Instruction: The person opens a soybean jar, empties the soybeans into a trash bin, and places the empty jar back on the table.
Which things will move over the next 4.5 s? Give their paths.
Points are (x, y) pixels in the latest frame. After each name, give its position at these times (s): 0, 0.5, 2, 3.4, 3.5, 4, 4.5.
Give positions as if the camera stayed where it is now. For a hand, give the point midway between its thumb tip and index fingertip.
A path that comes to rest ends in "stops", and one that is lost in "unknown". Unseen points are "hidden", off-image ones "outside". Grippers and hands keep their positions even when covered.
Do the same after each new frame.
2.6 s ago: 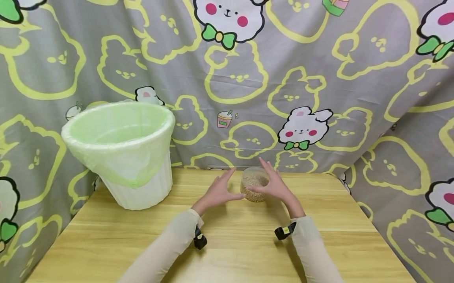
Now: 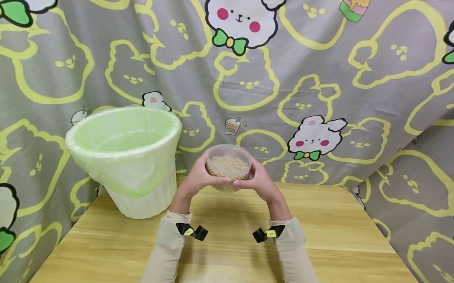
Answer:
clear plastic jar: (228, 169) (232, 169) (234, 165) (232, 172) (233, 171) (241, 166) (244, 164)
round translucent lid: (228, 160) (233, 160) (234, 157) (220, 150) (217, 149) (206, 152) (215, 169)
soybeans: (228, 170) (232, 169) (234, 165) (232, 170) (233, 170) (241, 165) (244, 164)
left hand: (227, 163) (230, 162) (231, 156) (214, 147) (211, 147) (201, 152) (215, 170)
right hand: (233, 167) (236, 167) (238, 165) (235, 167) (235, 167) (244, 164) (248, 163)

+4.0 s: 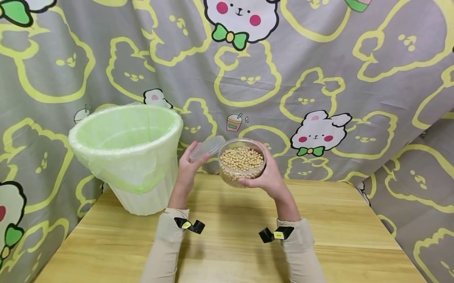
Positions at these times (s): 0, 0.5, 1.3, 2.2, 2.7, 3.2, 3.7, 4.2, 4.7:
clear plastic jar: (242, 163) (245, 162) (251, 159) (250, 160) (252, 160) (256, 159) (260, 156) (223, 126) (201, 114)
round translucent lid: (207, 149) (217, 166) (228, 187) (229, 193) stops
soybeans: (242, 162) (245, 161) (251, 159) (250, 159) (252, 158) (256, 158) (260, 155) (222, 126) (200, 115)
left hand: (202, 149) (217, 167) (226, 184) (224, 192) (225, 168) (172, 136) (165, 136) stops
right hand: (245, 161) (249, 160) (255, 158) (255, 158) (256, 158) (260, 158) (262, 154) (225, 120) (201, 107)

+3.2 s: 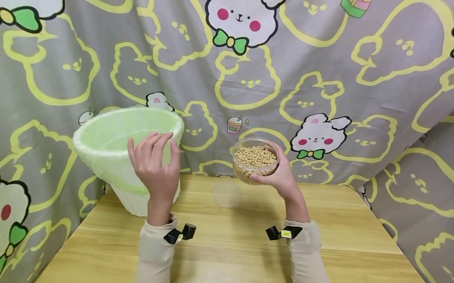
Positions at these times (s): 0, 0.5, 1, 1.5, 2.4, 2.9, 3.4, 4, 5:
clear plastic jar: (255, 161) (259, 157) (223, 128) (201, 116) (185, 110) (184, 109) (184, 108) (182, 107) (179, 108)
soybeans: (255, 160) (259, 157) (222, 128) (201, 118) (180, 118) (178, 119) stops
right hand: (259, 159) (261, 156) (225, 122) (201, 110) (183, 106) (183, 107) (182, 106) (180, 106) (176, 106)

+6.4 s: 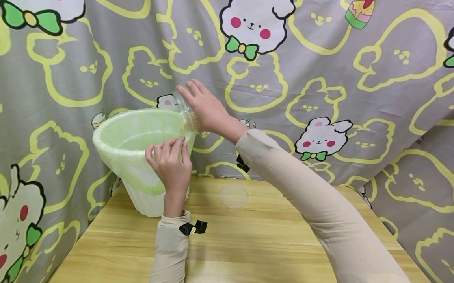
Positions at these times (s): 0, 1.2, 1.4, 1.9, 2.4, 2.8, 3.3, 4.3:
clear plastic jar: (189, 109) (183, 110) (180, 110) (177, 111) stops
right hand: (187, 109) (183, 103) (182, 103) (176, 103) (174, 105) (173, 105) (174, 96) (177, 101)

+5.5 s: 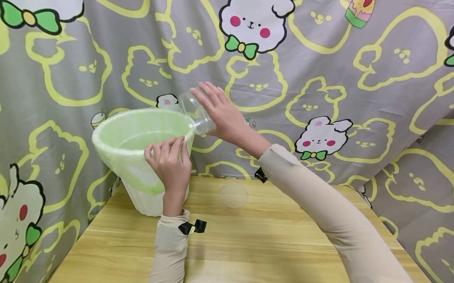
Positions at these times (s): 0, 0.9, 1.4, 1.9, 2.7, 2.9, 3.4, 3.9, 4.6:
clear plastic jar: (198, 111) (263, 146) (273, 160) (271, 165) (268, 177) (267, 180) (265, 185) stops
right hand: (199, 114) (268, 146) (278, 160) (277, 166) (274, 174) (272, 177) (271, 182) (270, 186) (268, 188)

